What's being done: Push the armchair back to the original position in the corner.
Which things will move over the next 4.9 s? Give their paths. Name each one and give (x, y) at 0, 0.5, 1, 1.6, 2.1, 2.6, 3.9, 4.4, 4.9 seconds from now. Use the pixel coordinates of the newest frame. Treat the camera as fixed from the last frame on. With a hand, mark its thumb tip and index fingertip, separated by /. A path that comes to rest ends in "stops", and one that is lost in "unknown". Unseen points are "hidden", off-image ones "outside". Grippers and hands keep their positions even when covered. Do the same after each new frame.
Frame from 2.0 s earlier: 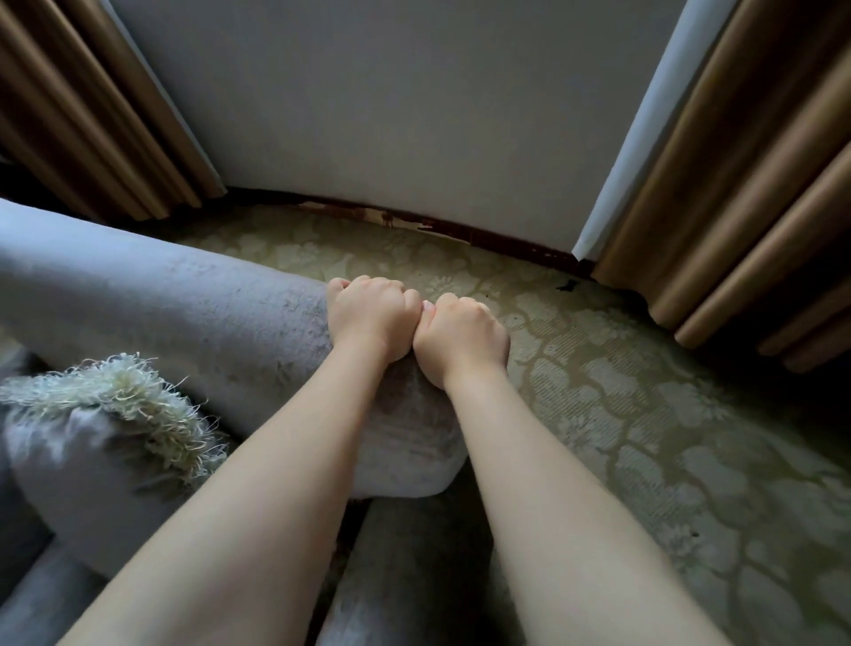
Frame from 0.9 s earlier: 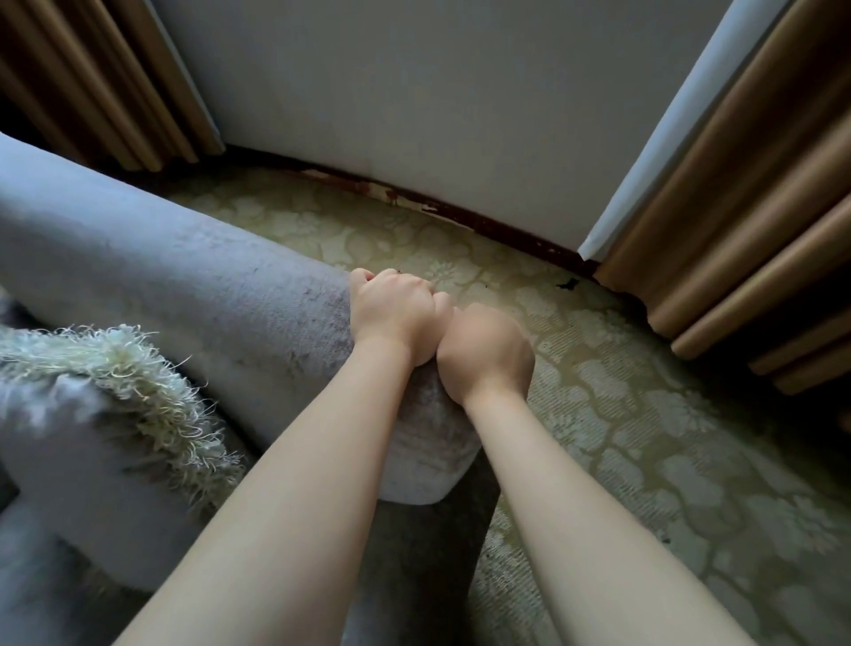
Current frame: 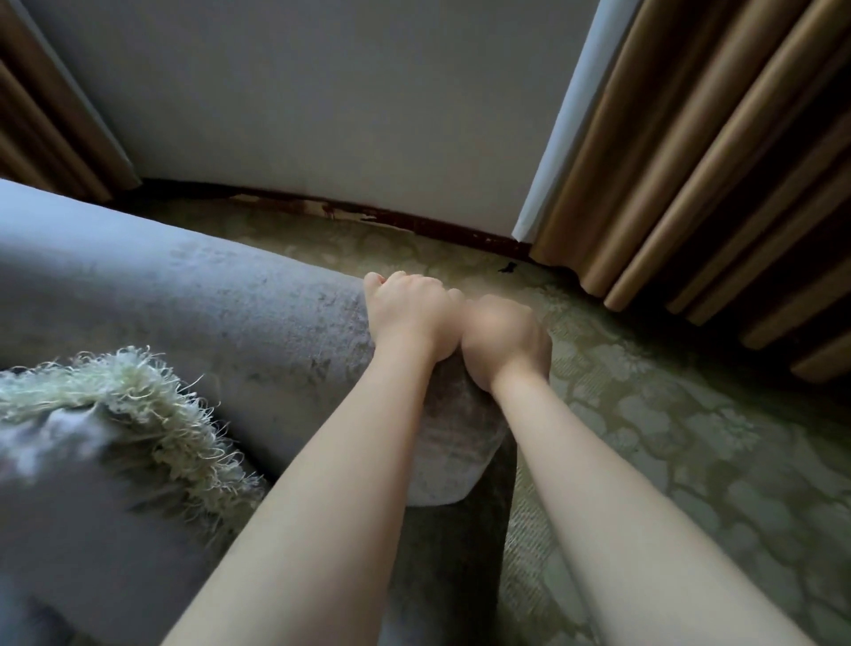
grey velvet armchair: (259, 373) (276, 370) (254, 390) (256, 444) (276, 435) (273, 489) (252, 471) (248, 526) (272, 515)
left hand: (448, 287)/(433, 316) (452, 281)/(436, 310) (452, 287)/(433, 313) (486, 353)/(471, 384) (488, 348)/(473, 380) (505, 380)/(482, 398) (509, 406)/(489, 433) (521, 441)/(502, 474) (526, 429)/(505, 465)
right hand: (471, 296)/(478, 324) (472, 295)/(476, 315) (469, 296)/(473, 314) (520, 372)/(521, 401) (517, 369)/(521, 389) (534, 400)/(531, 410) (539, 425)/(543, 455) (557, 461)/(556, 477) (563, 457)/(561, 487)

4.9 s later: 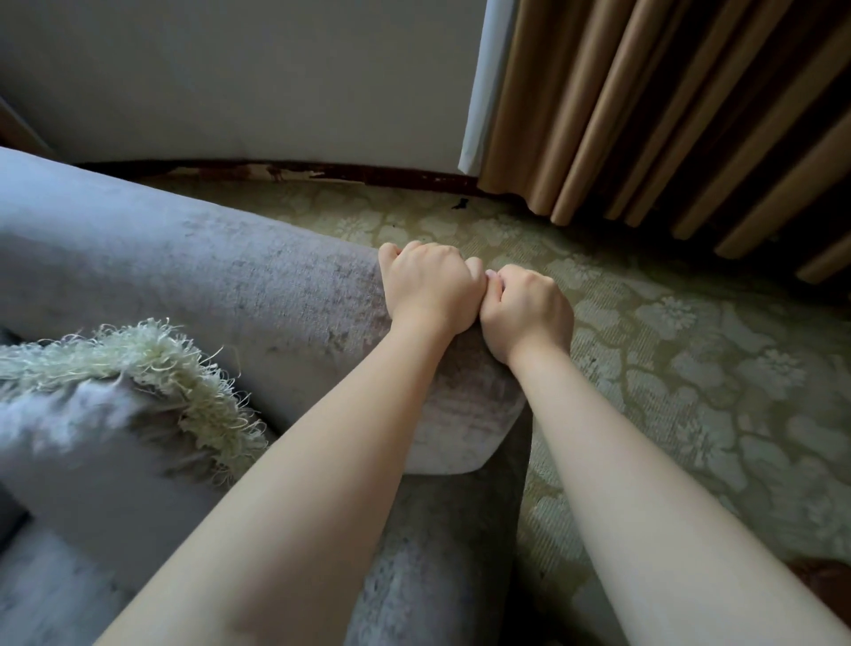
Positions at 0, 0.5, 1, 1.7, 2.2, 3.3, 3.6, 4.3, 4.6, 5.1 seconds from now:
grey velvet armchair: (273, 346) (296, 391) (298, 401) (302, 422) (298, 455) (326, 507) (322, 507) (297, 438) (297, 468) (304, 509)
left hand: (462, 252)/(452, 286) (486, 278)/(468, 310) (488, 279)/(467, 309) (500, 306)/(482, 335) (503, 317)/(484, 337) (532, 349)/(505, 368) (529, 354)/(512, 382) (544, 343)/(517, 370) (543, 351)/(517, 376) (572, 402)/(546, 430)
right hand: (492, 266)/(496, 296) (513, 293)/(514, 317) (513, 291)/(515, 321) (531, 319)/(535, 353) (538, 334)/(536, 362) (567, 365)/(565, 382) (565, 372)/(561, 384) (579, 372)/(558, 384) (574, 369)/(564, 388) (602, 421)/(595, 444)

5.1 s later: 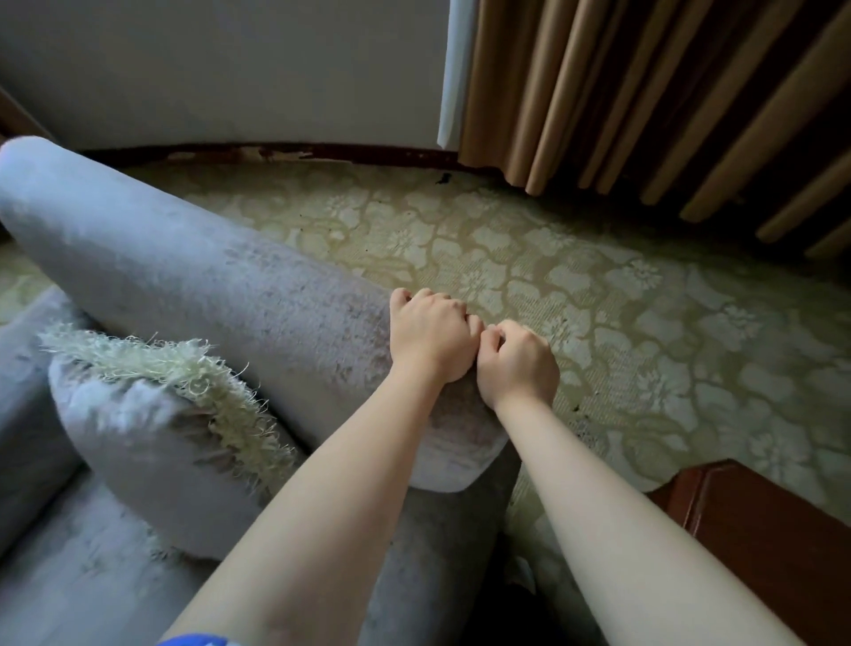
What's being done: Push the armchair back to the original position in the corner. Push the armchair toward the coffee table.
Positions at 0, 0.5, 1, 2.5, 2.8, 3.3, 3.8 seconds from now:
grey velvet armchair: (273, 373) (283, 398) outside outside (287, 378) (276, 408) (282, 411)
left hand: (469, 311)/(456, 335) (460, 310)/(442, 289) (323, 512)/(232, 511) (479, 321)/(459, 279) (505, 319)/(486, 308) (491, 324)/(477, 343) (513, 366)/(492, 381)
right hand: (495, 326)/(494, 346) (475, 322)/(485, 310) (353, 449)/(293, 405) (496, 341)/(499, 334) (495, 336)/(487, 339) (510, 339)/(499, 363) (536, 372)/(517, 382)

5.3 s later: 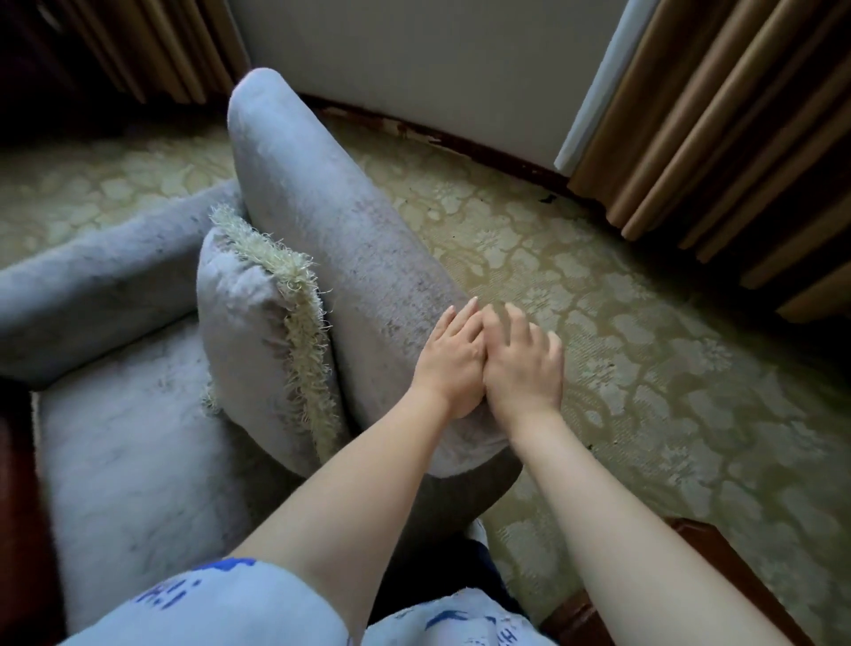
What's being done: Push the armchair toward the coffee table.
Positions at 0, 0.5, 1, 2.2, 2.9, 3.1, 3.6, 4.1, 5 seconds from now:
grey velvet armchair: (279, 366) (279, 366) (279, 366) (210, 457) (228, 475) (229, 473) (240, 476) (271, 469) (313, 461)
left hand: (494, 345)/(498, 306) (270, 439)/(212, 419) (161, 626)/(94, 638) outside outside outside outside outside (354, 461)/(356, 473)
right hand: (490, 342)/(493, 317) (339, 443)/(319, 420) (230, 563)/(216, 540) outside outside outside outside outside (361, 456)/(376, 451)

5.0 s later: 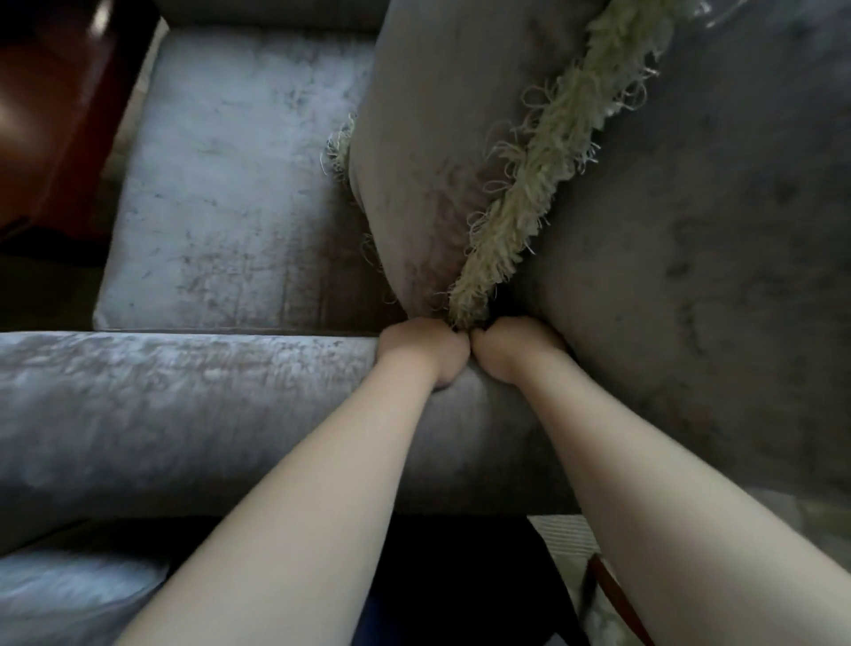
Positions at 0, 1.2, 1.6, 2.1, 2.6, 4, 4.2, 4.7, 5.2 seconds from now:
grey velvet armchair: (386, 293) (356, 352) (351, 331) (294, 326) (265, 302) (438, 180) (438, 180) (483, 164) (487, 152)
left hand: (461, 322)/(447, 337) (448, 390)/(432, 404) (257, 362)/(235, 348) outside outside (271, 531)/outside (393, 416)/(220, 525) outside/(760, 404) outside/(780, 455)
right hand: (471, 322)/(485, 330) (468, 388)/(485, 408) (278, 368)/(319, 365) outside outside (348, 456)/(233, 344) (511, 328)/(391, 223) (828, 294)/(751, 279) outside/(788, 293)

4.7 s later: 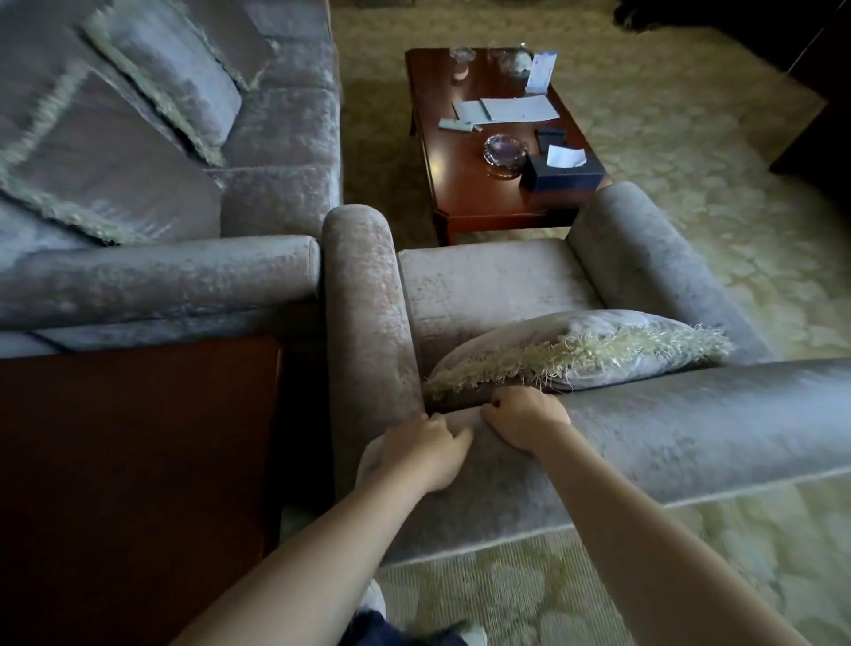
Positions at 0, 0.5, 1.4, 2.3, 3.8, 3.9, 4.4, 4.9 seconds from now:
grey velvet armchair: (552, 373) (557, 370) (547, 373) (559, 384) (545, 389) (556, 403) (554, 400) (565, 367)
left hand: (469, 420)/(445, 420) (462, 420)/(428, 425) (406, 433)/(388, 433) (418, 450)/(408, 449) (804, 387)/(732, 396) (822, 407)/(748, 410) (777, 395)/(717, 387) (526, 414)/(457, 409)
right hand: (484, 403)/(491, 408) (476, 410)/(488, 415) (430, 423)/(448, 428) (450, 436)/(458, 436) outside outside (790, 387)/(789, 392) (534, 403)/(522, 395)

